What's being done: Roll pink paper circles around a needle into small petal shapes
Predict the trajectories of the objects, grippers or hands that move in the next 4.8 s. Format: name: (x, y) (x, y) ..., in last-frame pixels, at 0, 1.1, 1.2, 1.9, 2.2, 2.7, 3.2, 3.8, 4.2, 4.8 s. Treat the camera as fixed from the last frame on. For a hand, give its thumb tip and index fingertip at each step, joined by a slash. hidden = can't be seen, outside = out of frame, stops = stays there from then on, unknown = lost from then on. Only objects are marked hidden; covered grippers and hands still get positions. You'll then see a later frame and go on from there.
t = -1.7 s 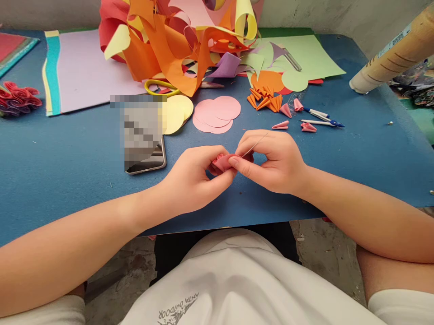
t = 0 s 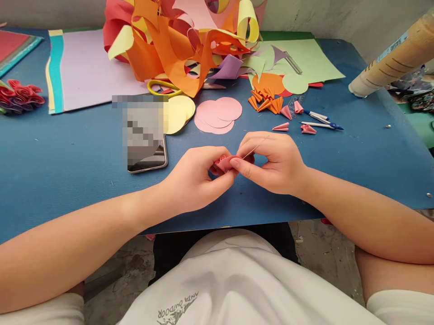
partly rolled pink paper piece: (224, 163) (224, 163) (224, 164) (224, 165) (224, 169) (227, 164) (226, 160) (226, 155) stops
long thin needle: (252, 150) (252, 151) (252, 150) (250, 153) (248, 156) (248, 151) (252, 144) (252, 140) (251, 138) (250, 136)
left hand: (230, 169)/(219, 178) (230, 169)/(218, 179) (230, 169)/(218, 179) (230, 170)/(220, 180) (230, 174)/(223, 183) (232, 172)/(222, 180) (233, 167)/(219, 176) (231, 161)/(221, 173) stops
right hand: (228, 169)/(238, 168) (228, 169)/(237, 169) (228, 169)/(237, 169) (228, 170)/(239, 170) (226, 174)/(239, 174) (227, 169)/(236, 172) (229, 164)/(236, 170) (228, 158)/(233, 161) (226, 163)/(233, 159) (227, 162)/(233, 159)

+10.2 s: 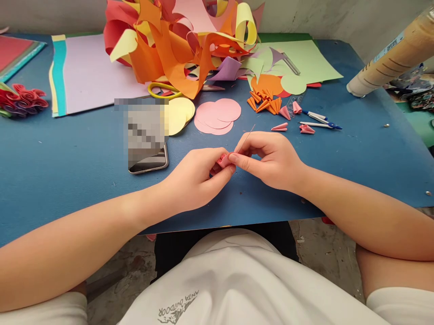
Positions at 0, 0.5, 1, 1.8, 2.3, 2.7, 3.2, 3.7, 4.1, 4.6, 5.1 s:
long thin needle: (246, 139) (246, 139) (246, 139) (246, 137) (248, 136) (249, 138) (249, 137) (249, 139) (248, 130) stops
left hand: (232, 167)/(218, 177) (232, 167)/(218, 177) (233, 167)/(222, 179) (234, 163)/(225, 176) (238, 163)/(236, 169) (237, 162)/(231, 171) (235, 162)/(226, 172) (244, 172)/(234, 174) (241, 163)/(240, 168) (245, 169)/(237, 169) (239, 164)/(232, 172)
right hand: (225, 164)/(233, 165) (227, 161)/(234, 165) (225, 162)/(233, 164) (225, 162)/(232, 163) (233, 160)/(232, 162) (230, 159)/(230, 161) (229, 159)/(231, 161) (229, 166)/(237, 166) (235, 159)/(238, 162) (230, 162)/(230, 161) (228, 164)/(234, 161)

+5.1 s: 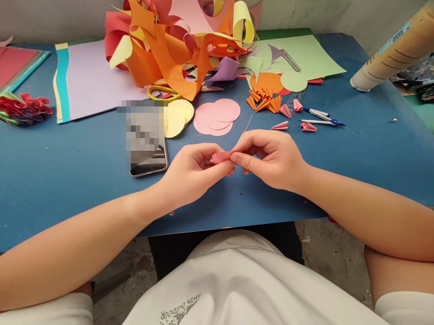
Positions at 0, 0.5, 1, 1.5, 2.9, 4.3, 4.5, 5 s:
long thin needle: (244, 133) (250, 135) (249, 133) (254, 135) (249, 138) (250, 132) (251, 132) (245, 131)
left hand: (238, 165)/(231, 174) (231, 165)/(227, 174) (235, 163)/(230, 170) (231, 163)/(228, 171) (232, 171)/(227, 179) (229, 165)/(233, 170) (229, 168)/(232, 170) (235, 168)/(235, 170)
right hand: (226, 166)/(233, 163) (228, 165)/(233, 165) (229, 165)/(233, 160) (229, 170)/(245, 165) (235, 167)/(242, 170) (233, 157)/(239, 158) (232, 159)/(237, 159) (224, 165)/(238, 161)

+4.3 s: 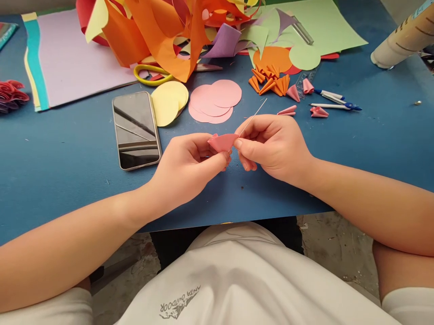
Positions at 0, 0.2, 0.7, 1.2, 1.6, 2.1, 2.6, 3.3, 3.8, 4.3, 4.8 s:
partly rolled pink paper piece: (222, 143) (222, 145) (222, 144) (222, 148) (223, 143) (224, 146) (223, 143) (224, 146) (224, 146) (227, 153) (223, 149)
long thin needle: (253, 117) (254, 118) (246, 116) (251, 114) (259, 114) (261, 116) (259, 111) (260, 120) (255, 116) (263, 124) (240, 132)
left hand: (228, 157)/(233, 163) (228, 161)/(231, 163) (235, 161)/(234, 164) (234, 160)/(227, 167) (232, 156)/(226, 165) (232, 159)/(222, 167) (233, 159)/(219, 164) (232, 164)/(223, 168) (233, 165)/(220, 168) (237, 160)/(228, 173) (235, 156)/(228, 168)
right hand: (233, 148)/(239, 149) (231, 150)/(237, 150) (222, 158)/(238, 153) (228, 152)/(233, 156) (226, 151)/(240, 149) (228, 152)/(239, 152) (231, 154)/(240, 154) (233, 150)/(245, 149) (233, 147)/(244, 151) (229, 160)/(258, 158) (225, 154)/(239, 150)

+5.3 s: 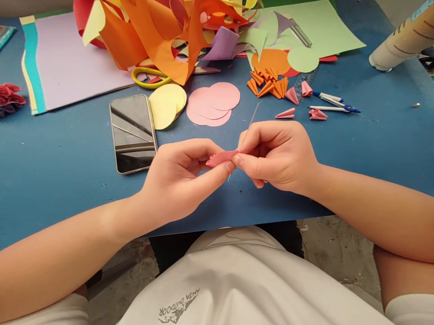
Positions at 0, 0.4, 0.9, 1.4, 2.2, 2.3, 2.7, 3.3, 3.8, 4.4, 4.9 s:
partly rolled pink paper piece: (222, 158) (218, 155) (217, 152) (217, 161) (214, 151) (214, 149) (215, 152) (215, 152) (214, 150) (217, 150) (214, 147)
long thin needle: (245, 135) (247, 122) (244, 123) (247, 127) (236, 121) (235, 123) (239, 135) (242, 128) (243, 123) (240, 131) (241, 121)
left hand: (237, 165)/(225, 179) (235, 164)/(228, 173) (232, 162)/(217, 176) (234, 166)/(216, 181) (230, 156)/(222, 170) (229, 154)/(221, 168) (232, 160)/(224, 171) (231, 159)/(223, 166) (227, 157)/(221, 168) (233, 157)/(226, 170) (231, 153)/(226, 164)
right hand: (225, 167)/(245, 164) (226, 164)/(240, 160) (225, 164)/(234, 156) (229, 174)/(238, 163) (226, 154)/(226, 153) (226, 150)/(223, 152) (227, 161)/(235, 159) (221, 158)/(232, 156) (219, 162)/(230, 155) (222, 167)/(243, 157) (224, 150)/(229, 153)

